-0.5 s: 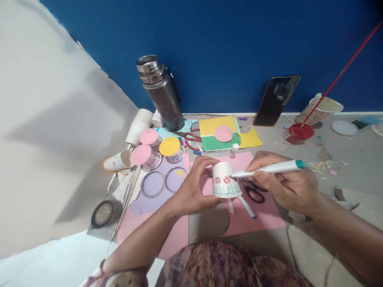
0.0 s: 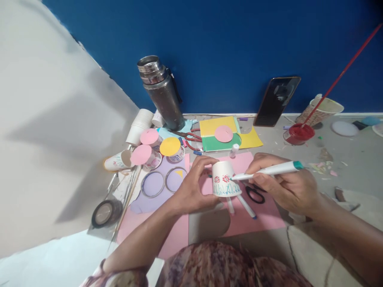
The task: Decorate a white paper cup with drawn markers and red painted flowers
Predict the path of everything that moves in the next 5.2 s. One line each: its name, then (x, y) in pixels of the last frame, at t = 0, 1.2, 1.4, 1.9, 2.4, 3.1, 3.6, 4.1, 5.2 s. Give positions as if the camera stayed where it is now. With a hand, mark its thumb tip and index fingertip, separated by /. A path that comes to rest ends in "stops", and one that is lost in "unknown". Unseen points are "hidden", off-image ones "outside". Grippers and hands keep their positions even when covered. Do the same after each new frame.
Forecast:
white marker with green end: (267, 171) (263, 173) (261, 172) (262, 174) (263, 175) (261, 177) (260, 177) (265, 175) (279, 162)
left hand: (228, 198)/(221, 165) (226, 204)/(225, 169) (226, 204)/(226, 169) (225, 205)/(226, 171) (226, 205)/(225, 171) (224, 205)/(226, 172) (225, 205)/(225, 171) (227, 203)/(224, 171) (223, 200)/(224, 165)
right hand: (253, 174)/(248, 179) (249, 173)/(247, 180) (249, 174)/(245, 179) (247, 176)/(245, 182) (248, 176)/(245, 181) (245, 180)/(242, 185) (245, 181)/(241, 185) (248, 178)/(246, 185) (261, 164)/(254, 164)

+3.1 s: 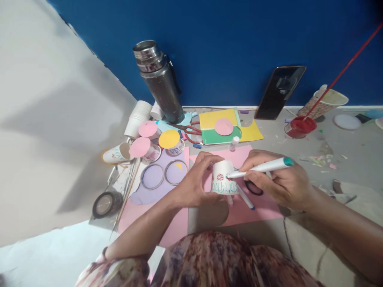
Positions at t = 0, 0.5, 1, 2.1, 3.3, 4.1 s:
white paper cup with red flowers and green grass: (224, 177) (224, 176) (224, 174) (226, 173) (221, 166) (223, 170)
white marker with green end: (260, 168) (259, 168) (265, 165) (279, 152) (268, 161) (262, 166)
left hand: (223, 196)/(225, 164) (224, 196)/(224, 163) (226, 194)/(223, 163) (222, 192)/(223, 157) (221, 184)/(219, 153) (223, 188)/(221, 156)
right hand: (244, 171)/(241, 176) (244, 172)/(240, 176) (248, 169)/(245, 176) (261, 155)/(254, 155) (251, 168)/(242, 159) (247, 168)/(243, 170)

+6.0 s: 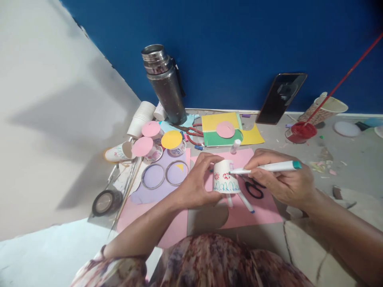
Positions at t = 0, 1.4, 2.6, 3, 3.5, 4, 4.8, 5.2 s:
right hand: (249, 169)/(245, 174) (250, 167)/(246, 172) (249, 171)/(246, 176) (247, 172)/(245, 177) (246, 173)/(245, 180) (244, 174)/(243, 181) (242, 173)/(241, 181) (247, 171)/(244, 177)

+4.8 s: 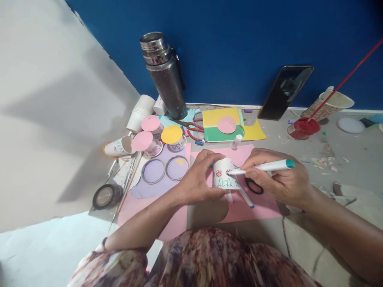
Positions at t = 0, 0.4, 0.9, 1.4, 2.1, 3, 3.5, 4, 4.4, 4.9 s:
white paper cup with red flowers and green grass: (225, 174) (226, 174) (226, 174) (227, 174) (227, 173) (224, 165) (226, 168) (225, 169) (226, 167) (227, 165)
white marker with green end: (261, 168) (265, 165) (260, 168) (258, 168) (264, 163) (272, 154) (261, 164) (260, 164) (269, 158) (271, 157)
left hand: (228, 193)/(228, 161) (229, 193)/(227, 160) (228, 193)/(228, 161) (228, 193)/(228, 161) (228, 193)/(228, 161) (216, 181)/(223, 152) (216, 183)/(224, 153) (215, 185)/(224, 154) stops
right hand: (243, 168)/(242, 176) (248, 166)/(245, 172) (243, 168)/(242, 174) (243, 168)/(241, 175) (247, 164)/(246, 169) (255, 154)/(253, 159) (244, 165)/(243, 170) (246, 165)/(244, 171) (253, 158)/(250, 163) (254, 156)/(252, 165)

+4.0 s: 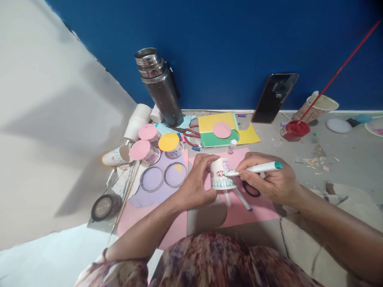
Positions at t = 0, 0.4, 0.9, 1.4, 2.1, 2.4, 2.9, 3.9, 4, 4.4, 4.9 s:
white marker with green end: (253, 169) (261, 163) (263, 163) (263, 164) (265, 163) (266, 161) (263, 164) (267, 163) stops
left hand: (213, 190)/(220, 160) (214, 188)/(220, 159) (213, 189)/(218, 158) (216, 189)/(218, 158) (217, 189)/(218, 158) (217, 188)/(218, 158) (217, 191)/(222, 160) (219, 190)/(221, 160) (220, 190)/(221, 160) (220, 191)/(220, 160) (223, 191)/(219, 159)
right hand: (240, 171)/(239, 177) (246, 163)/(244, 169) (247, 162)/(246, 170) (248, 163)/(246, 171) (248, 162)/(247, 170) (249, 161)/(248, 169) (247, 163)/(246, 171) (251, 161)/(249, 170) stops

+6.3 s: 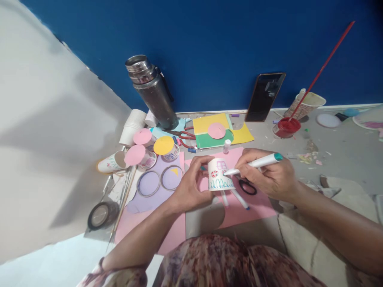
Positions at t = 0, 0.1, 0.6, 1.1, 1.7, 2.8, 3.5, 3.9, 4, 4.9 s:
white marker with green end: (253, 165) (253, 164) (253, 163) (260, 158) stops
right hand: (238, 165)/(238, 174) (238, 165)/(238, 174) (238, 163)/(238, 173) (245, 158)/(244, 166) (246, 158)/(244, 167) (244, 161)/(243, 170) (244, 162)/(244, 172) stops

